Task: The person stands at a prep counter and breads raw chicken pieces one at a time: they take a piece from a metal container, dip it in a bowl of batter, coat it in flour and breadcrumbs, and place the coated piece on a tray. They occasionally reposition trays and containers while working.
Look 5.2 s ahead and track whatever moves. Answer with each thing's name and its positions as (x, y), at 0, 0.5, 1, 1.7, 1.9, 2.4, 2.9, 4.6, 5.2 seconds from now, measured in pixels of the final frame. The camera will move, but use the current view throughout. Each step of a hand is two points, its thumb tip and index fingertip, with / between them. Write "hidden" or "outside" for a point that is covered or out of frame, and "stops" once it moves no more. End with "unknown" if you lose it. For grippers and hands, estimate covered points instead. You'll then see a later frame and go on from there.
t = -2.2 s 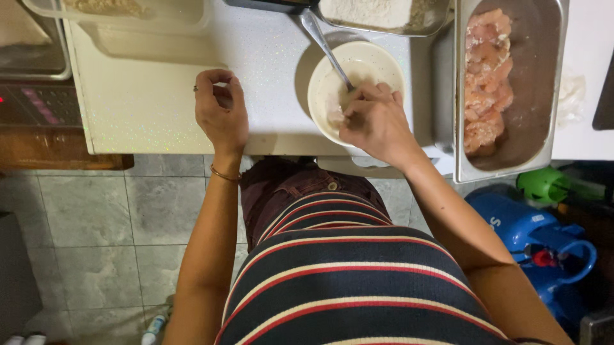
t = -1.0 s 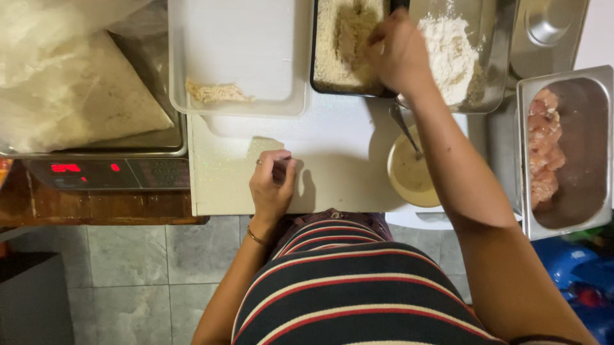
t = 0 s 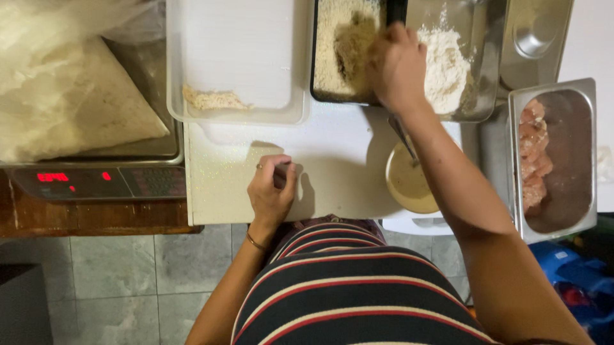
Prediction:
short plump chicken piece: (359, 50) (350, 34) (357, 38) (365, 43) (363, 37) (354, 44) (354, 37) (354, 37) (376, 3)
right hand: (372, 64)/(373, 59) (351, 30)/(362, 22) (349, 43)/(370, 31) (366, 41)/(376, 29) (361, 28)/(371, 20) (357, 41)/(377, 36) (379, 53)/(376, 34) (388, 8)/outside (375, 20)/(376, 1)

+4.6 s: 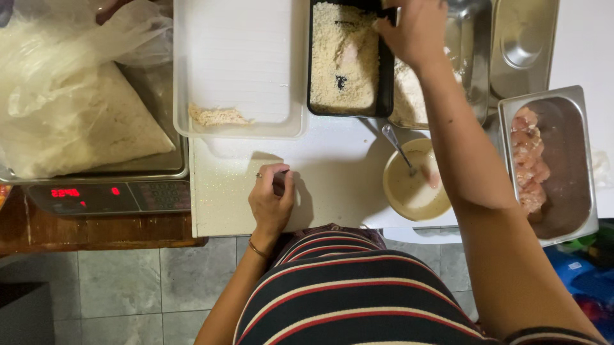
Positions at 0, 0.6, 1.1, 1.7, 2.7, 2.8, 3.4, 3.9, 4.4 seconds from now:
short plump chicken piece: (349, 52) (369, 23) (340, 44) (345, 51) (343, 44) (343, 45) (357, 46) (349, 43) hidden
right hand: (380, 27)/(386, 7) (369, 38)/(369, 21) (347, 56)/(349, 43) (344, 64)/(348, 48) (349, 66)/(341, 46) (344, 68)/(342, 48) (377, 44)/(371, 35) (357, 67)/(346, 42) (372, 35)/(369, 14)

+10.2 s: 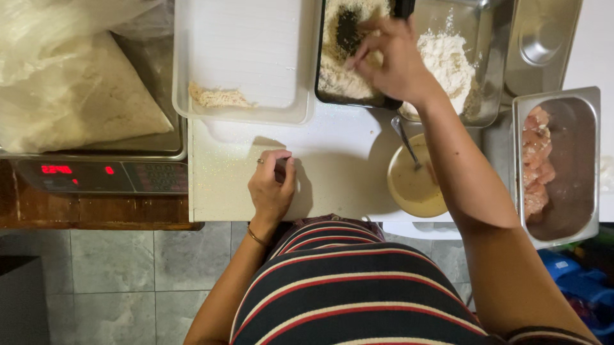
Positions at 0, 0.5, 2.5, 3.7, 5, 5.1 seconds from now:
short plump chicken piece: (347, 69) hidden hidden hidden (213, 68) (207, 69)
left hand: (291, 160)/(288, 155) (292, 160)/(288, 156) (290, 160)/(287, 156) (247, 170)/(238, 169) stops

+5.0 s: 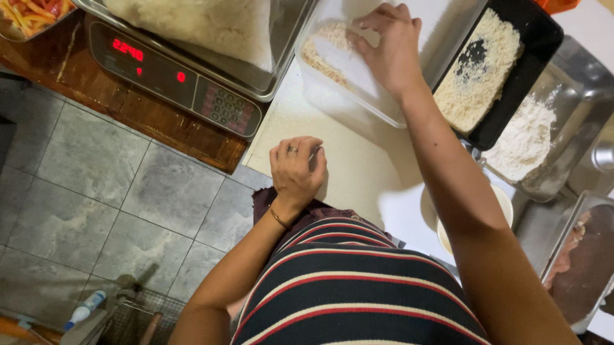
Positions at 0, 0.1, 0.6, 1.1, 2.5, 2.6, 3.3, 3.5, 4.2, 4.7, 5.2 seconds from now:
short plump chicken piece: (335, 36) (330, 35) (328, 43) (330, 39) (474, 63) (474, 64) (469, 49) (468, 52) (390, 46) (332, 41) (323, 42)
right hand: (354, 43)/(356, 25) (349, 45)/(350, 22) (339, 55)/(340, 35) (345, 53)/(341, 28) (498, 63)/(496, 54) (503, 60)/(504, 54) (463, 72)/(487, 49) (451, 68)/(480, 48) unknown

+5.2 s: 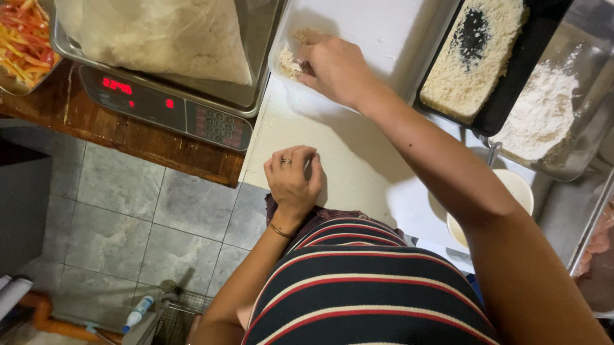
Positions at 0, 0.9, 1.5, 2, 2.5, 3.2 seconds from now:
long thin breaded chicken strip: (299, 69) (487, 28) (441, 77) (445, 69) (455, 48) (405, 20)
right hand: (303, 79)/(307, 66) (488, 37)/(496, 29) (449, 99)/(445, 59) (458, 91)/(460, 44) (464, 45)/(470, 33) (410, 41)/(417, 23)

